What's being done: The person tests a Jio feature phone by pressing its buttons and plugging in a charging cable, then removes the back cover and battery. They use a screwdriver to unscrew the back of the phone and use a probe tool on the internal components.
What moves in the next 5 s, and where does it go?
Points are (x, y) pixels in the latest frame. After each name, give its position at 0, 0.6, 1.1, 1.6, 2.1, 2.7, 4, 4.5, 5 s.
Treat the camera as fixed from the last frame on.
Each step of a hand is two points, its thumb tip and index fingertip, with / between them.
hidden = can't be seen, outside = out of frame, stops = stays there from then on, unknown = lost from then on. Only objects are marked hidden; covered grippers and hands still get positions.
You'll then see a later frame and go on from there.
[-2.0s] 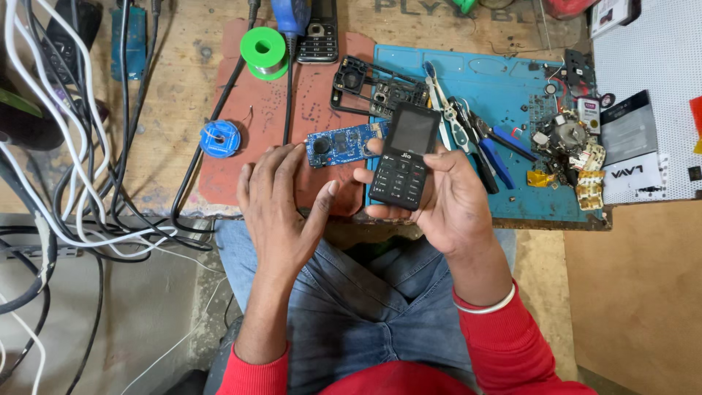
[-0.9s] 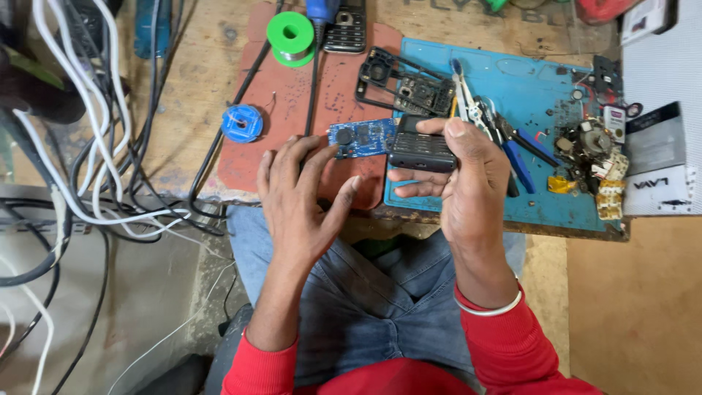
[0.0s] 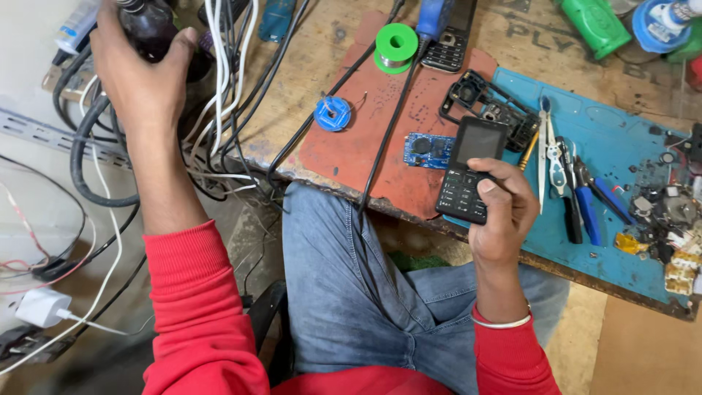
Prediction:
dark blue keypad phone: hidden outside outside outside (110, 27) (240, 94) (183, 32) (209, 49) (209, 49)
white charging cable: hidden hidden hidden (147, 121) (196, 144) (267, 198) (213, 197) (173, 87) (159, 85)
left hand: (184, 39)/outside (183, 26)/outside (187, 5)/outside outside (143, 50)/(104, 15) (267, 123)/(218, 74) (179, 37)/outside (176, 102)/(163, 86) (165, 91)/(156, 84)

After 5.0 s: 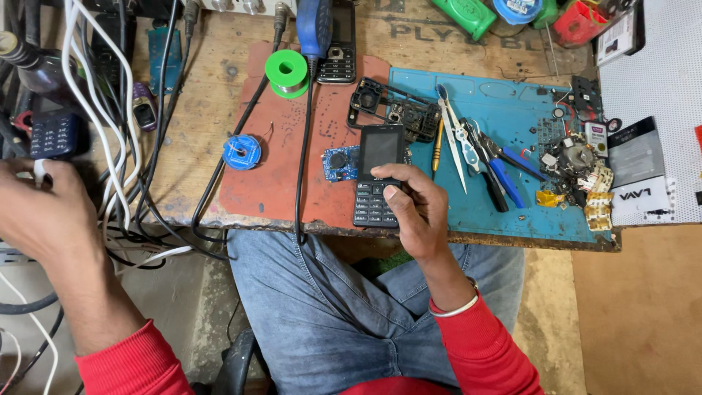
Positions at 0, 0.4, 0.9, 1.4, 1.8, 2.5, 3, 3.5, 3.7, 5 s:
black Jio feature phone: (380, 177) (380, 177) (379, 177) (386, 169) (390, 168) (394, 159) (392, 167) (397, 159) (399, 159) (306, 176)
white charging cable: (41, 172) (32, 185) (23, 187) (226, 266) (260, 271) (262, 271) (261, 268) (258, 269) (260, 271) (304, 294)
left hand: (50, 176)/(37, 172) (44, 178)/(36, 176) (34, 171)/(35, 175) (318, 223)/(301, 210) (373, 229)/(354, 222) (366, 219)/(349, 213) (371, 221)/(352, 214) (367, 218)/(350, 214) (368, 217)/(352, 215) (294, 172)/(304, 167)
right hand: (390, 189)/(378, 174) (389, 188)/(378, 174) (390, 188)/(378, 173) (401, 175)/(390, 164) (405, 173)/(396, 162) (393, 175)/(398, 157) (406, 169)/(398, 164) (392, 180)/(403, 161) (391, 182)/(404, 162) (360, 220)/(373, 150)

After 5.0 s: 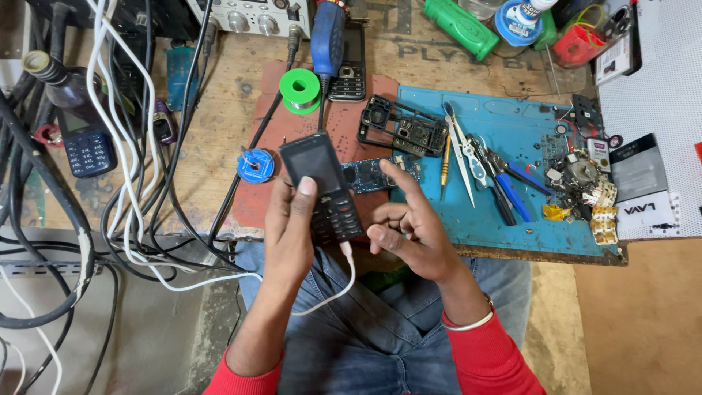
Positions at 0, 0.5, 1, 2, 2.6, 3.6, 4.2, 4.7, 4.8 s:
black Jio feature phone: (321, 189) (298, 185) (300, 191) (300, 196) (303, 187) (292, 195) stops
white charging cable: (318, 306) (305, 304) (301, 315) (304, 313) (300, 272) (306, 300) (302, 315) (308, 309) (311, 305)
left hand: (310, 185)/(319, 180) (315, 200)/(292, 165) (322, 213)/(297, 178) (322, 218)/(299, 179) (322, 213)/(300, 170) (315, 216)/(286, 172) stops
right hand: (374, 232)/(386, 165) (371, 227)/(366, 190) (371, 228)/(367, 194) (374, 230)/(368, 195) (373, 232)/(369, 199) (320, 210)/(309, 184) (306, 279)/(301, 266) (352, 275)/(347, 267) (352, 263)/(347, 257)

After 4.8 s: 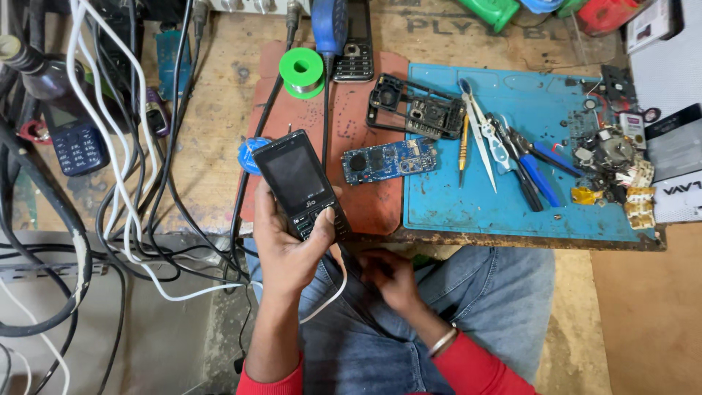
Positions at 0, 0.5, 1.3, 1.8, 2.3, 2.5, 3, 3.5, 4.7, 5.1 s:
black Jio feature phone: (302, 189) (302, 192) (303, 191) (301, 192) (288, 191) (287, 194) (316, 203) (313, 204) (299, 218) (277, 220)
white charging cable: (324, 306) (324, 304) (327, 299) (325, 302) (322, 305) (317, 322) (325, 320) (330, 321) (319, 329) (329, 317)
left hand: (329, 211)/(293, 167) (328, 214)/(296, 170) (331, 213)/(296, 170) (330, 213)/(296, 170) (317, 210)/(288, 169) (307, 212)/(291, 172) (333, 225)/(316, 189) (334, 225)/(311, 187) (329, 229)/(306, 196) (269, 235)/(305, 176)
right hand: (364, 257)/(358, 250) (367, 238)/(359, 236) (366, 242)/(361, 241) (363, 243)/(361, 238) (364, 243)/(360, 238) (364, 241)/(358, 240) (364, 242)/(359, 241) (363, 245)/(356, 243) (363, 246)/(357, 243) (365, 265)/(363, 257)

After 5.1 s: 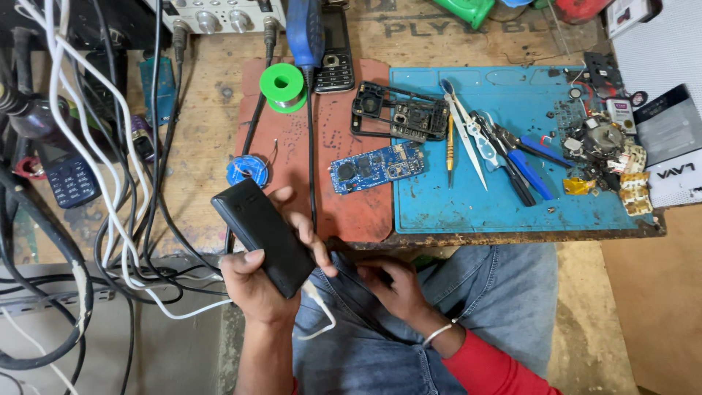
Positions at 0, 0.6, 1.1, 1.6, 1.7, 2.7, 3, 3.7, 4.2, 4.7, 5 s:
black Jio feature phone: (264, 238) (251, 258) (200, 264) (247, 236) (260, 231) (282, 232) (288, 235) (278, 238) (281, 236) (306, 232) (314, 239)
white charging cable: (320, 331) (333, 292) (315, 331) (246, 304) stops
black phone back cover: (264, 238) (247, 264) (197, 268) (243, 234) (256, 229) (268, 246) (275, 248) (273, 241) (346, 168) (312, 179) (312, 179)
black phone battery: hidden hidden hidden hidden hidden hidden hidden hidden (293, 250) (315, 250) (318, 260)
left hand: (256, 254)/(290, 192) (237, 276)/(266, 217) (177, 284)/(219, 231) (226, 247)/(254, 191) (233, 236)/(267, 191) (314, 251)/(235, 192) (322, 253)/(238, 189) (307, 252)/(259, 186) (270, 259)/(294, 184) (291, 252)/(313, 209) (278, 236)/(319, 214)
right hand: (363, 273)/(360, 265) (319, 300)/(327, 286) (327, 337)/(344, 275) (468, 378)/(458, 364) (466, 380)/(457, 363) (336, 267)/(334, 248) (333, 276)/(316, 218) (330, 272)/(319, 220) (391, 162)/(399, 142) (324, 242)/(307, 218) (316, 256)/(320, 235)

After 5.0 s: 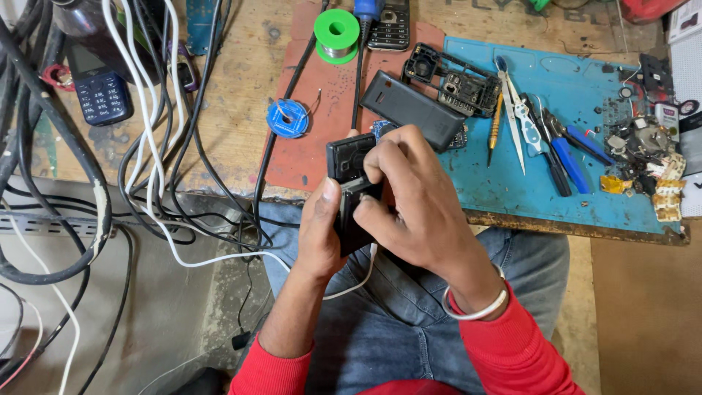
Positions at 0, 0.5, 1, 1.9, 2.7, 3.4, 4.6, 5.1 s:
black Jio feature phone: (355, 192) (335, 183) (337, 183) (336, 182) (322, 175) (318, 178) (319, 178) (324, 181)
black phone battery: (360, 212) (442, 198) (423, 218) (434, 134) (427, 134) stops
left hand: (322, 181)/(361, 168) (296, 167)/(361, 160) (294, 167)/(360, 157) (293, 167)/(356, 153) (274, 164)/(325, 130) (267, 171)/(312, 131) (270, 172)/(330, 147) (274, 169)/(337, 145)
right hand: (366, 203)/(377, 180) (422, 215)/(426, 191) (404, 226)/(413, 210) (420, 147)/(449, 109) (365, 254)/(373, 244) (359, 254)/(369, 233) (365, 251)/(352, 255) (369, 245)/(356, 255)

